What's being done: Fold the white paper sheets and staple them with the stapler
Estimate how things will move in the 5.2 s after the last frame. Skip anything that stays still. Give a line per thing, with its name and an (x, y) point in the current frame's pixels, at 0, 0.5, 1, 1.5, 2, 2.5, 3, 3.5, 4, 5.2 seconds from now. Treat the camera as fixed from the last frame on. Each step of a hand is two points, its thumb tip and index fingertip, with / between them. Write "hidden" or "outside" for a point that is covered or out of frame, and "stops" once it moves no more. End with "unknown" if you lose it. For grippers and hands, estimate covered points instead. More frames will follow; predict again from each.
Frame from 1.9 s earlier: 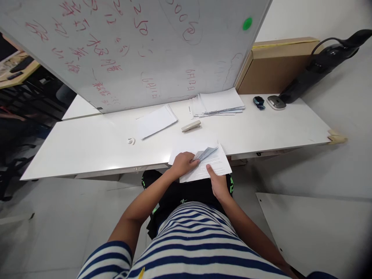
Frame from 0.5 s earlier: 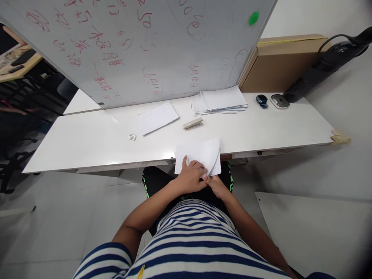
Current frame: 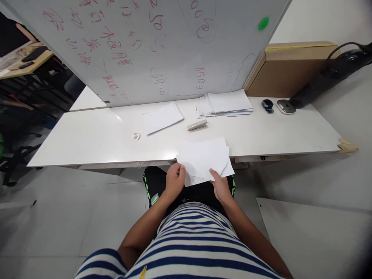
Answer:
bundle of white paper sheets: (203, 160) (192, 165) (194, 141) (189, 138) (191, 141) (194, 134) (194, 139) (224, 152) (228, 163) (214, 171)
beige stapler: (197, 125) (197, 125) (197, 125) (197, 125) (197, 125) (197, 125) (197, 125) (197, 125) (195, 134) (193, 139)
left hand: (184, 165)/(185, 171) (176, 169)/(179, 167) (170, 149)/(172, 146) (179, 147)/(178, 144) (178, 144)/(178, 142) (180, 142)/(180, 142) (181, 144)/(181, 146) (202, 150)/(204, 146) (193, 137)/(194, 133) (201, 136)/(197, 134)
right hand: (211, 169)/(215, 161) (201, 172)/(202, 163) (211, 148)/(211, 143) (204, 144)/(205, 139) (201, 145)/(203, 142) (202, 140)/(203, 136) (203, 142)/(203, 141) (229, 160)/(229, 161) (237, 174)/(236, 171) (224, 178)/(223, 176)

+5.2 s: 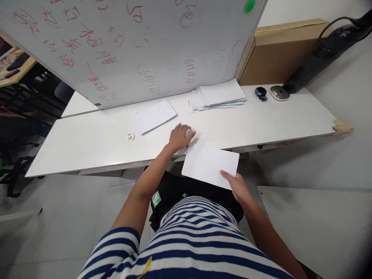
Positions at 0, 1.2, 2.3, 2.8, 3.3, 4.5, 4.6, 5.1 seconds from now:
bundle of white paper sheets: (210, 165) (209, 163) (208, 158) (209, 157) (208, 158) (208, 161) (208, 160) (218, 147)
beige stapler: (187, 135) (186, 133) (185, 131) (182, 136) (183, 136) (182, 139) (181, 140) (178, 140)
left hand: (194, 132)/(192, 129) (194, 132)/(191, 129) (192, 129)/(188, 125) (193, 130)/(191, 122) (193, 131)/(190, 124) (186, 124)/(188, 124) (180, 124)/(184, 121) (176, 144)/(174, 138)
right hand: (221, 171)/(221, 169) (223, 166)/(220, 165) (222, 161)/(219, 160) (221, 161)/(219, 160) (221, 162)/(220, 160) (221, 164)/(219, 162) (221, 164)/(219, 163) (230, 154)/(231, 152)

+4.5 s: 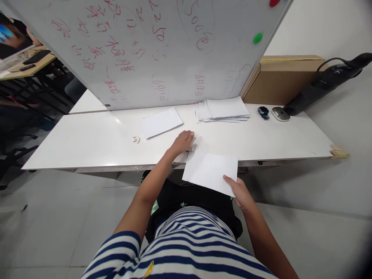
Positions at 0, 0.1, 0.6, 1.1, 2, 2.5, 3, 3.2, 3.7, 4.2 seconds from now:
bundle of white paper sheets: (211, 170) (211, 170) (222, 158) (228, 149) (230, 115) (231, 102) (228, 106) stops
left hand: (192, 133)/(194, 133) (187, 132)/(190, 130) (180, 151)/(178, 144) (179, 151)/(178, 145) (180, 150)/(177, 144) (179, 150)/(177, 144) (179, 150)/(177, 145) (179, 150)/(177, 145) (180, 150)/(177, 144) (186, 159)/(183, 149)
right hand: (223, 175)/(221, 173) (223, 176)/(221, 174) (233, 166)/(234, 165) (236, 157)/(236, 156) unknown

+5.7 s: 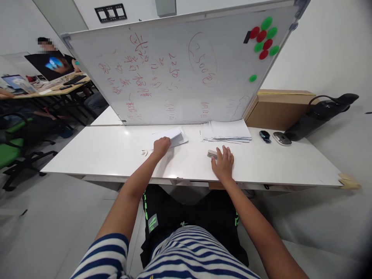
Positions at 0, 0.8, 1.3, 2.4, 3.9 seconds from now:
blank white paper sheet: (174, 139) (173, 136) (172, 138) (170, 140) (194, 176)
right hand: (213, 158)/(217, 148) (214, 158)/(217, 149) (214, 158)/(217, 149) (213, 159)/(215, 150) (212, 182)/(219, 175)

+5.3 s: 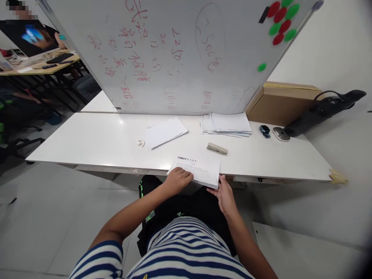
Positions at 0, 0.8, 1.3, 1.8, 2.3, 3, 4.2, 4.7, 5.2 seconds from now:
blank white paper sheets: (167, 132) (167, 132) (167, 132) (167, 132) (167, 132) (169, 132) (172, 140) (195, 173) (195, 173)
left hand: (190, 178)/(192, 177) (188, 176)/(197, 174) (191, 178)/(198, 171) (195, 183)/(196, 170) (179, 145)/(179, 142) (170, 142)/(168, 138) (178, 151)/(176, 154) (193, 187)/(197, 185) (194, 186)/(197, 183)
right hand: (222, 175)/(214, 173) (213, 177)/(211, 177) (212, 178)/(210, 177) (213, 178)/(211, 177) (212, 178)/(211, 178) (210, 179)/(209, 178) (211, 184)/(209, 182) (218, 180)/(209, 183) (212, 183)/(210, 182)

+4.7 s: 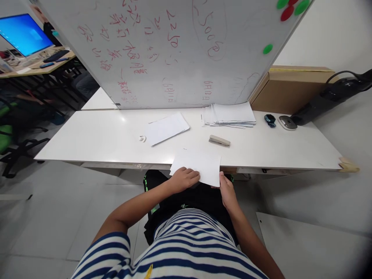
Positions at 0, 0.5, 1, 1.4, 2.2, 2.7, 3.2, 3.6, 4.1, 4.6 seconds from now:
beige stapler: (220, 141) (220, 141) (220, 141) (220, 141) (220, 141) (220, 141) (225, 138) (220, 148) (188, 151) (183, 153)
blank white paper sheets: (196, 166) (197, 165) (197, 168) (188, 177) (199, 145) (232, 163) (246, 176) (241, 174) (219, 170) (210, 170)
left hand: (196, 180)/(199, 177) (196, 178)/(199, 175) (179, 168)/(181, 171) (173, 176)/(175, 175) (186, 153)/(187, 155) (211, 145)/(211, 150) (220, 138)/(232, 139) (223, 155)/(214, 150) (188, 155)/(184, 153) (183, 154)/(183, 150)
right hand: (221, 172)/(212, 175) (215, 175)/(212, 174) (215, 176)/(213, 179) (209, 179)/(207, 181) (206, 154)/(206, 154) (239, 179)/(239, 178) (249, 192)/(247, 190) (247, 188)/(244, 186) (229, 179)/(228, 177) (221, 177)/(220, 175)

